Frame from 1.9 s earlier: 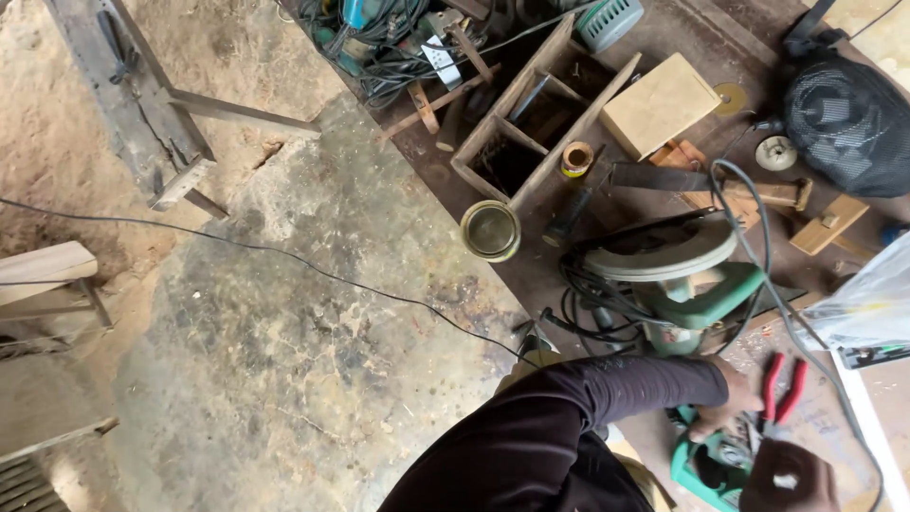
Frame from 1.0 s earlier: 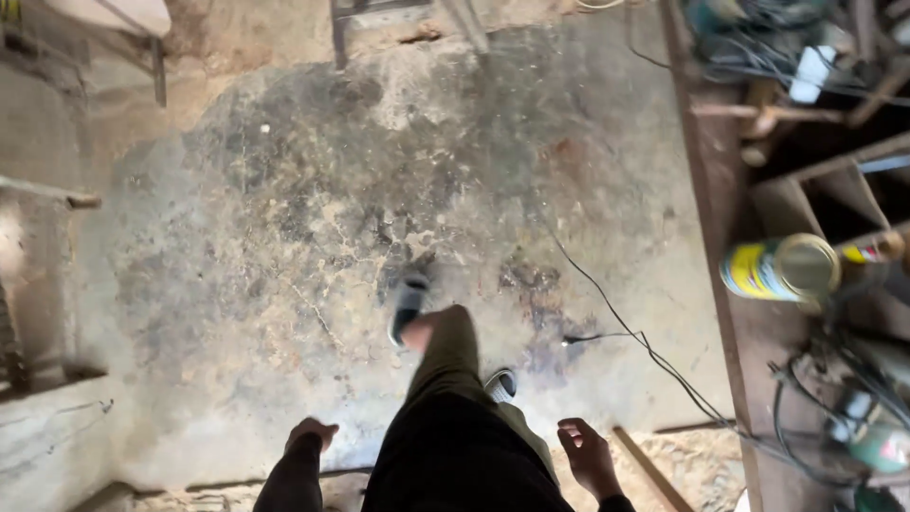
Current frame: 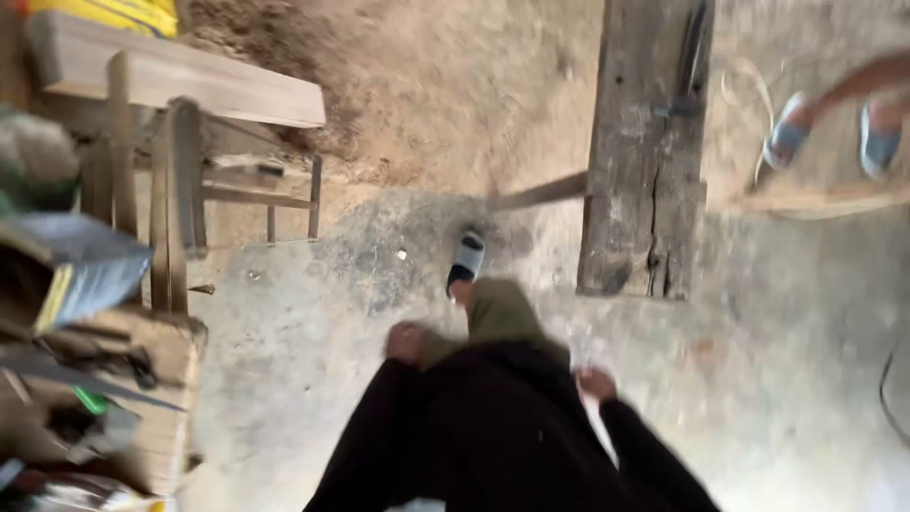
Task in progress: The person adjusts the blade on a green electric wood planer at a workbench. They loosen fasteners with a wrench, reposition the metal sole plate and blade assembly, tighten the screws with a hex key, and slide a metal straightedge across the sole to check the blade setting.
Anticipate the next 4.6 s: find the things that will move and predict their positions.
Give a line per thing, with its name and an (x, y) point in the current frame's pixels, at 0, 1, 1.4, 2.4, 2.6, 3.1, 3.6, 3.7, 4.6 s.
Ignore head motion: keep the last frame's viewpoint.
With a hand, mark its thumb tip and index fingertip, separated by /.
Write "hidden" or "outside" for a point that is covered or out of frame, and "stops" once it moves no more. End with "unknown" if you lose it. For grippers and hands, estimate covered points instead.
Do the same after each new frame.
L-shaped chrome socket wrench: hidden (478, 125) (374, 65) (452, 385) (440, 365) (494, 496) outside outside outside
left hand: (430, 321)/(425, 317) (476, 147)/(480, 122) (362, 99)/(353, 89) (631, 310)/(639, 298) (640, 338)/(642, 319) outside/(709, 511) outside outside outside

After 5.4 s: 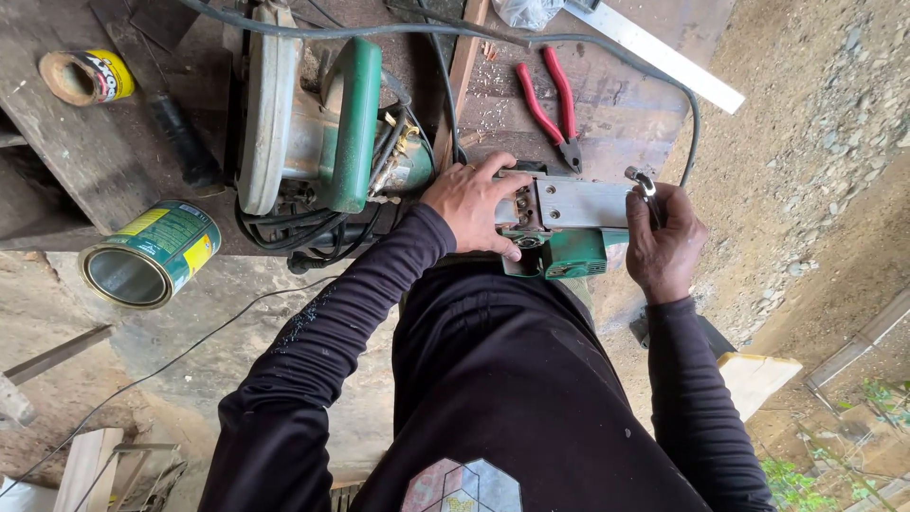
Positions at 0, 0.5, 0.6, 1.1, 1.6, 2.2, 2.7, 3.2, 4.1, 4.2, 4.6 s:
L-shaped chrome socket wrench: (648, 193) (644, 195) (639, 198) (583, 194) (556, 195) (560, 184) (565, 182) (558, 149) (596, 128) (615, 112) (596, 98)
left hand: (513, 263)/(524, 177) (504, 259)/(518, 158) (499, 260)/(521, 160) (493, 258)/(521, 160) (486, 256)/(523, 162) (489, 256)/(525, 160) (490, 255)/(524, 160) (490, 253)/(523, 163) (494, 252)/(525, 161) (494, 252)/(524, 161) (493, 253)/(518, 164)
right hand: (635, 193)/(644, 196) (631, 196)/(645, 189) (626, 195)/(639, 190) (576, 189)/(581, 173) (551, 206)/(546, 191) (554, 188)/(549, 180) (551, 190)/(554, 180) (548, 150)/(553, 143) (571, 139)/(574, 124) (587, 127)/(593, 110) (614, 91)/(637, 64)

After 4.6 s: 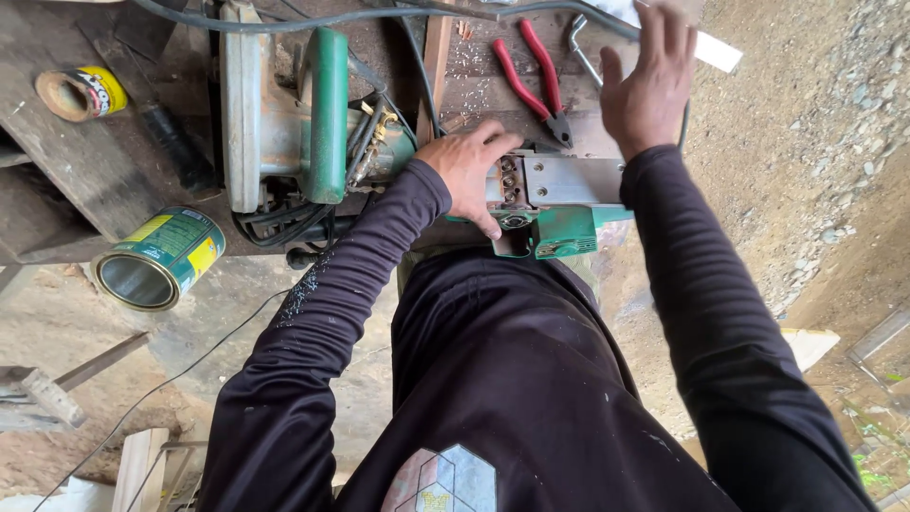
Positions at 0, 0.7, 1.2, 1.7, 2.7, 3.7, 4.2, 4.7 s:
combination square with steel ruler: (690, 40) (666, 43) (677, 53) (604, 141) (601, 176) (617, 178) stops
left hand: (491, 237)/(510, 142) (491, 238)/(510, 141) (487, 239)/(511, 140) (486, 230)/(514, 135) (484, 232)/(510, 144) (510, 204)/(509, 154) stops
right hand: (605, 56)/(628, 24) (637, 26)/(638, 15) (638, 45)/(647, 39) (595, 145)/(589, 133) (579, 171)/(576, 161) (593, 185)/(581, 179) stops

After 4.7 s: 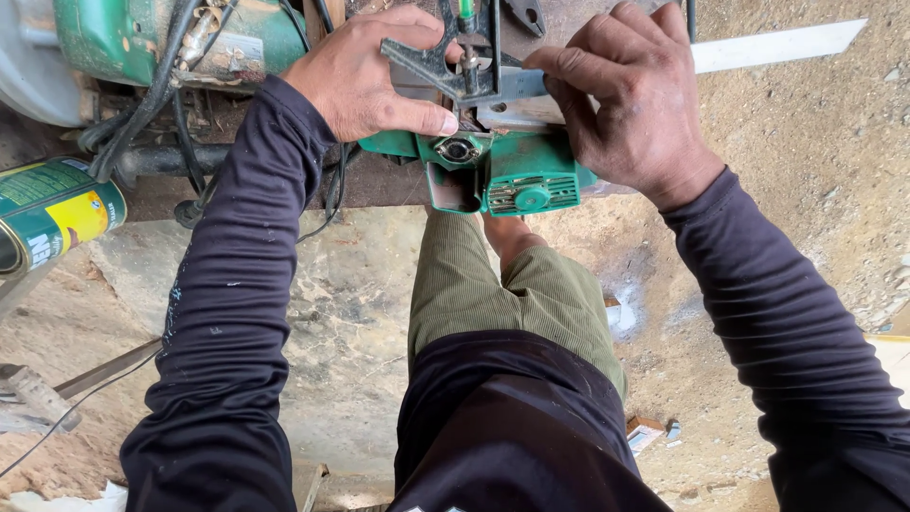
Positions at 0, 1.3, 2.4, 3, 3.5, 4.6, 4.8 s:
green electric wood planer: (499, 144) (489, 130) (470, 95) (466, 87) (468, 82) (521, 90) (537, 98)
combination square with steel ruler: (611, 68) (616, 68) (590, 34) stops
left hand: (447, 130)/(444, 57) (449, 132)/(454, 39) (446, 104)/(404, 41) (443, 96)/(395, 49) (443, 97)/(390, 49) (472, 156)/outside (460, 169)/(497, 10)
right hand: (563, 80)/(544, 71) (570, 56)/(557, 44) (505, 36)/(489, 39) (486, 18)/(483, 38) (494, 40)/(496, 55) outside outside

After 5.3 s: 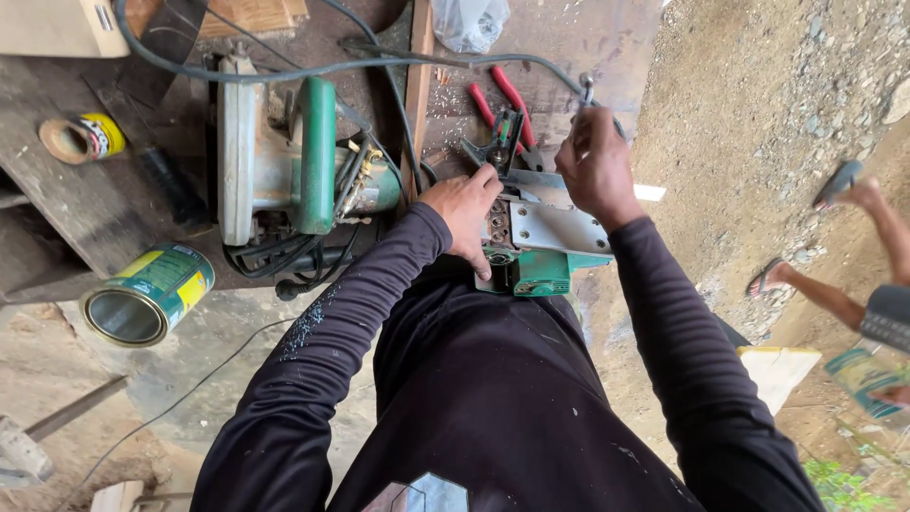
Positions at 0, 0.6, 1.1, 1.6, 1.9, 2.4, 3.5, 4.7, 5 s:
green electric wood planer: (532, 243) (528, 241) (527, 243) (529, 241) (529, 240) (529, 241) (526, 251) (507, 220) (502, 212)
L-shaped chrome socket wrench: (586, 102) (554, 159) (534, 162) (523, 164) (527, 163) (541, 164) (519, 201) hidden hidden
combination square with steel ruler: (557, 181) (557, 181) (557, 181) (557, 181) (557, 181) (557, 181) (557, 181) (592, 173) (603, 139)
left hand: (482, 277)/(491, 193) (484, 274)/(491, 190) (483, 275)/(492, 188) (485, 275)/(498, 184) (483, 275)/(501, 185) (482, 275)/(504, 185) (482, 275)/(507, 184) (448, 253)/(477, 149) (450, 253)/(464, 144)
right hand: (567, 141)/(579, 127) (545, 164)/(547, 160) (525, 168)/(529, 165) (510, 176)/(516, 173) (513, 176)/(520, 172) (521, 175)/(528, 177) (513, 214)/(518, 202) (575, 191)/(577, 184) (559, 161)/(555, 154)

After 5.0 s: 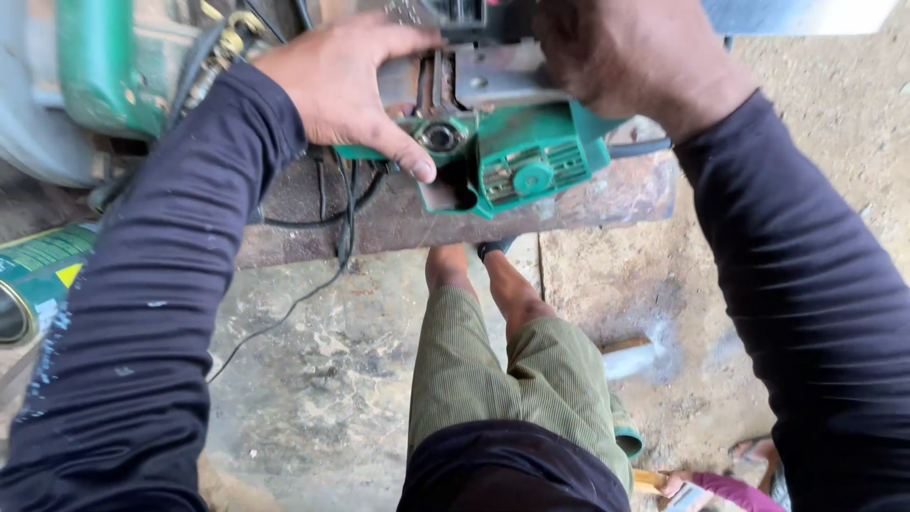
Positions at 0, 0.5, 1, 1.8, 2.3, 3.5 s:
combination square with steel ruler: (626, 14) (603, 29) (608, 28) (605, 38) (599, 44) hidden
left hand: (421, 172)/(431, 34) (441, 124)/(431, 54) (441, 123)/(432, 56) (439, 123)/(432, 58) (429, 169)/(434, 38) unknown
right hand: (551, 28)/(545, 20) (537, 32)/(532, 23) (542, 40)/(532, 26) (546, 40)/(534, 28) (536, 41)/(535, 22) unknown

